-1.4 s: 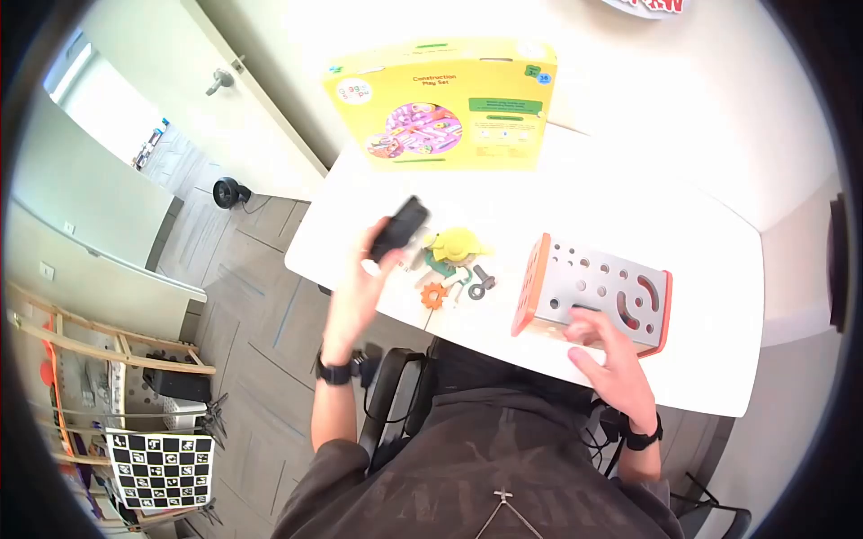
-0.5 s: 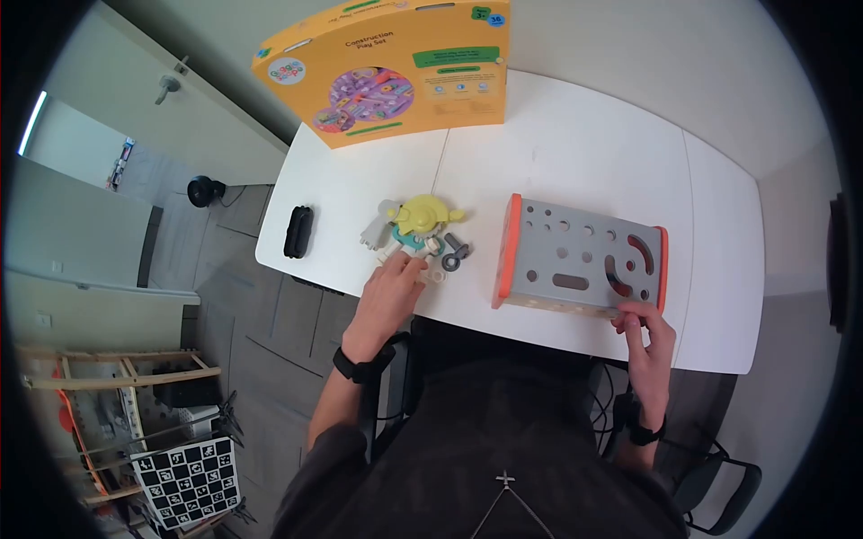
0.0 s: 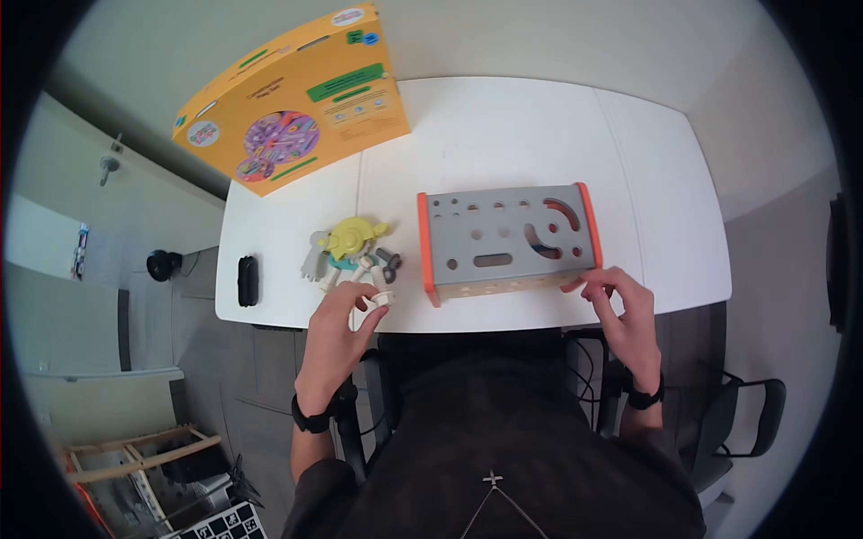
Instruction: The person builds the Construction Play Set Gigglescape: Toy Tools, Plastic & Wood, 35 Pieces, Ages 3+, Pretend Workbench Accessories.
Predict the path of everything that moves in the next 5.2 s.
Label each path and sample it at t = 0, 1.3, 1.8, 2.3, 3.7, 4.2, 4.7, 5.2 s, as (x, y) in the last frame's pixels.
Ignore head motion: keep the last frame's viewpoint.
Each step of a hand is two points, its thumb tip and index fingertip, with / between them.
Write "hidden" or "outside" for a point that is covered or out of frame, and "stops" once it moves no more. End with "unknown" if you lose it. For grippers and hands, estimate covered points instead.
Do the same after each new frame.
white toy bolt: (379, 299) (596, 254) (602, 249) (599, 247) (594, 249) (586, 245) (587, 245) (593, 249)
left hand: (384, 312)/(376, 294) (571, 259)/(572, 241) (585, 257)/(582, 239) (591, 259)/(583, 243) (585, 259)/(578, 246) (590, 261)/(579, 245) (593, 266)/(578, 248) (594, 272)/(576, 244)
right hand: (592, 286)/(584, 277) (609, 263)/(593, 248) (601, 257)/(609, 238) (594, 257)/(598, 235) (590, 257)/(596, 242) (599, 262)/(603, 245) (596, 260)/(609, 249) (591, 252)/(601, 235)

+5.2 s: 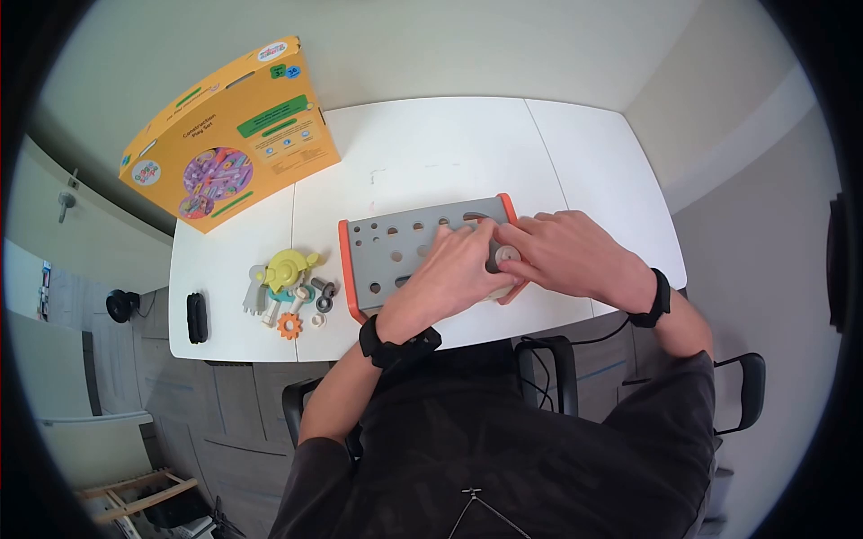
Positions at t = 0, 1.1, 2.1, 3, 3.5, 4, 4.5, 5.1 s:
left hand: (514, 279)/(494, 253) (497, 272)/(485, 241) (497, 269)/(486, 241) (501, 274)/(496, 235) (491, 278)/(494, 248) (483, 292)/(480, 239) (479, 279)/(477, 235) (332, 301)/(322, 293)
right hand: (507, 259)/(518, 240) (502, 267)/(511, 246) (508, 268)/(515, 250) (524, 268)/(542, 256) (508, 266)/(525, 251) (495, 269)/(507, 247) (486, 257)/(507, 245) (465, 302)/(477, 299)

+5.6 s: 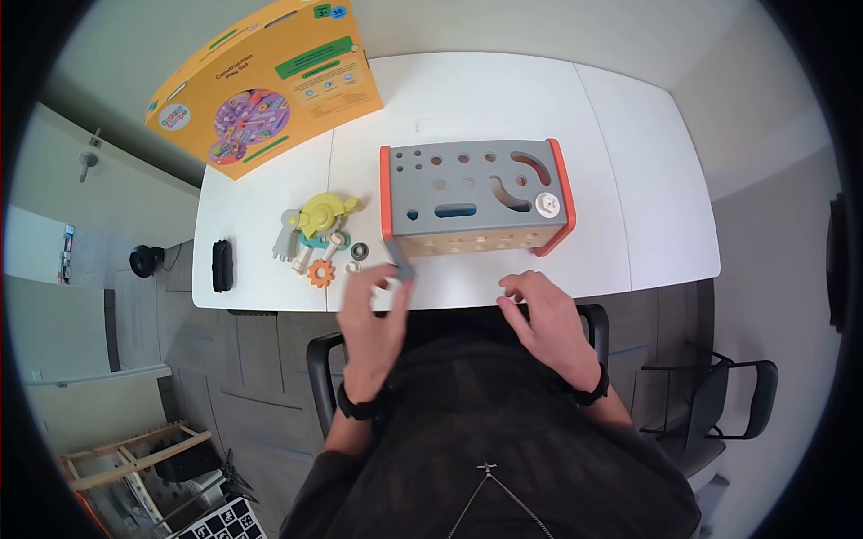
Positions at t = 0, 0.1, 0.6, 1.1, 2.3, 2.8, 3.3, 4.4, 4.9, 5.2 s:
wooden toy toolbox with gray panel and orange ends: (476, 195) (476, 195) (476, 195) (474, 198) (475, 264) (476, 272) (474, 270) stops
gray toy bolt: (399, 261) (453, 280) (509, 259) (509, 242) (510, 279) (504, 291) stops
gray toy nut: (359, 251) (359, 251) (359, 251) (359, 251) (359, 251) (359, 251) (363, 254) (484, 289) stops
left hand: (407, 285)/(392, 270) (455, 305)/(443, 286) (502, 281)/(497, 261) (485, 289)/(485, 273) (439, 288)/(435, 250) (434, 287)/(429, 261) (363, 264)/(354, 249) (484, 294)/(485, 280) (491, 298)/(484, 284) (491, 302)/(480, 286)
right hand: (500, 303)/(506, 286) (490, 314)/(494, 292) (517, 279)/(522, 261) (509, 252)/(520, 213) (540, 267)/(521, 271) (515, 297)/(512, 279) (514, 295)/(509, 278) (512, 295)/(511, 268) stops

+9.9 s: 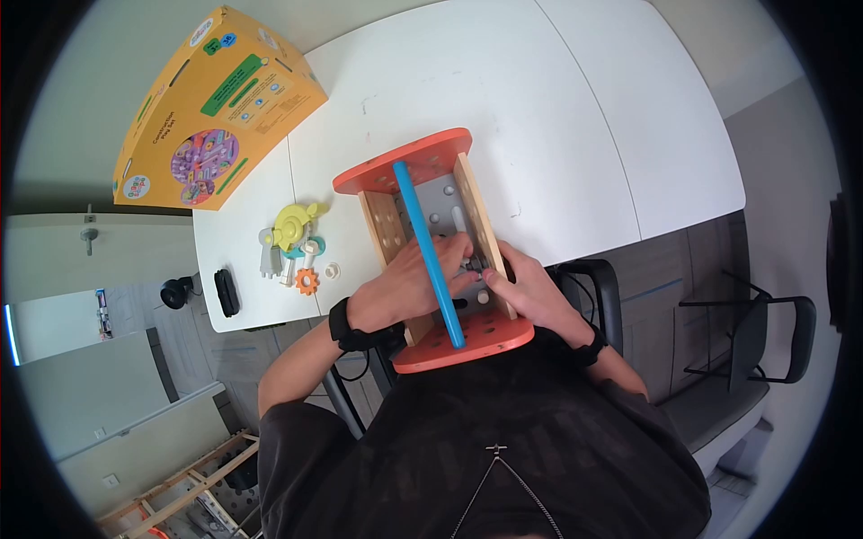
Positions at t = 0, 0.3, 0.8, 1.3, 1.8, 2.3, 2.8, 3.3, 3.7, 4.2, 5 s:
wooden toy toolbox with gray panel and orange ends: (431, 248) (433, 248) (432, 248) (433, 249) (432, 249) (433, 249) (434, 249) (434, 250) (436, 251) (438, 250) (418, 214)
gray toy bolt: hidden hidden hidden hidden hidden hidden hidden hidden hidden (481, 262) (477, 212)
gray toy nut: (476, 265) (477, 265) (480, 262) (479, 263) (480, 262) (482, 261) (483, 260) (483, 260) (480, 262) (452, 274) (452, 274)
left hand: (472, 270)/(462, 260) (471, 272)/(463, 262) (476, 273)/(469, 255) (481, 270)/(472, 253) (481, 269)/(471, 254) (482, 265)/(472, 262) (481, 269)/(471, 261) (482, 274)/(470, 256) (484, 276)/(466, 259) (441, 275)/(439, 259) (423, 253)/(429, 222)
right hand: (486, 274)/(482, 235) (485, 276)/(482, 238) (486, 274)/(483, 236) (486, 274)/(483, 237) (485, 274)/(481, 240) (484, 273)/(481, 238) (484, 271)/(480, 239) (487, 275)/(482, 238) (487, 275)/(479, 246) (487, 272)/(486, 243) (484, 237)/(487, 180)

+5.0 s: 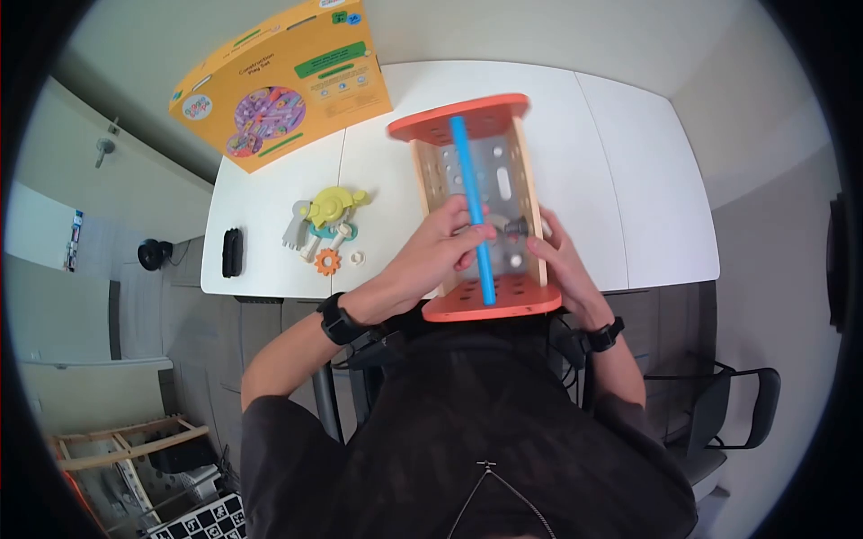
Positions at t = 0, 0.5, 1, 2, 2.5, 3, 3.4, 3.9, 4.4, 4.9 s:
wooden toy toolbox with gray panel and orange ends: (479, 209) (470, 176) (456, 184) stops
gray toy bolt: (512, 228) (486, 221) stops
orange toy gear: (328, 261) (328, 261) (328, 262) (327, 261) (417, 265) (439, 254) (447, 258) (439, 251) (439, 244) (447, 245)
white toy bolt: (309, 249) (309, 249) (311, 252) (313, 252) (402, 255) (430, 268) (443, 261) (439, 242) stops
left hand: (488, 231)/(490, 214) (435, 320)/(451, 308) (316, 271)/(311, 258) (329, 268)/(320, 264) (416, 287)/(409, 266) (432, 284)/(424, 263) (439, 276)/(430, 234) (437, 260)/(426, 199) (438, 255)/(428, 190) (445, 253)/(437, 195)
right hand: (524, 240)/(525, 205) (518, 222)/(491, 195) (503, 226)/(466, 214) (473, 273)/(468, 233) (431, 253)/(401, 256) (460, 246)/(434, 239) (452, 261)/(438, 241) (442, 259)/(430, 242) (441, 251)/(430, 237) (456, 252)/(451, 233)

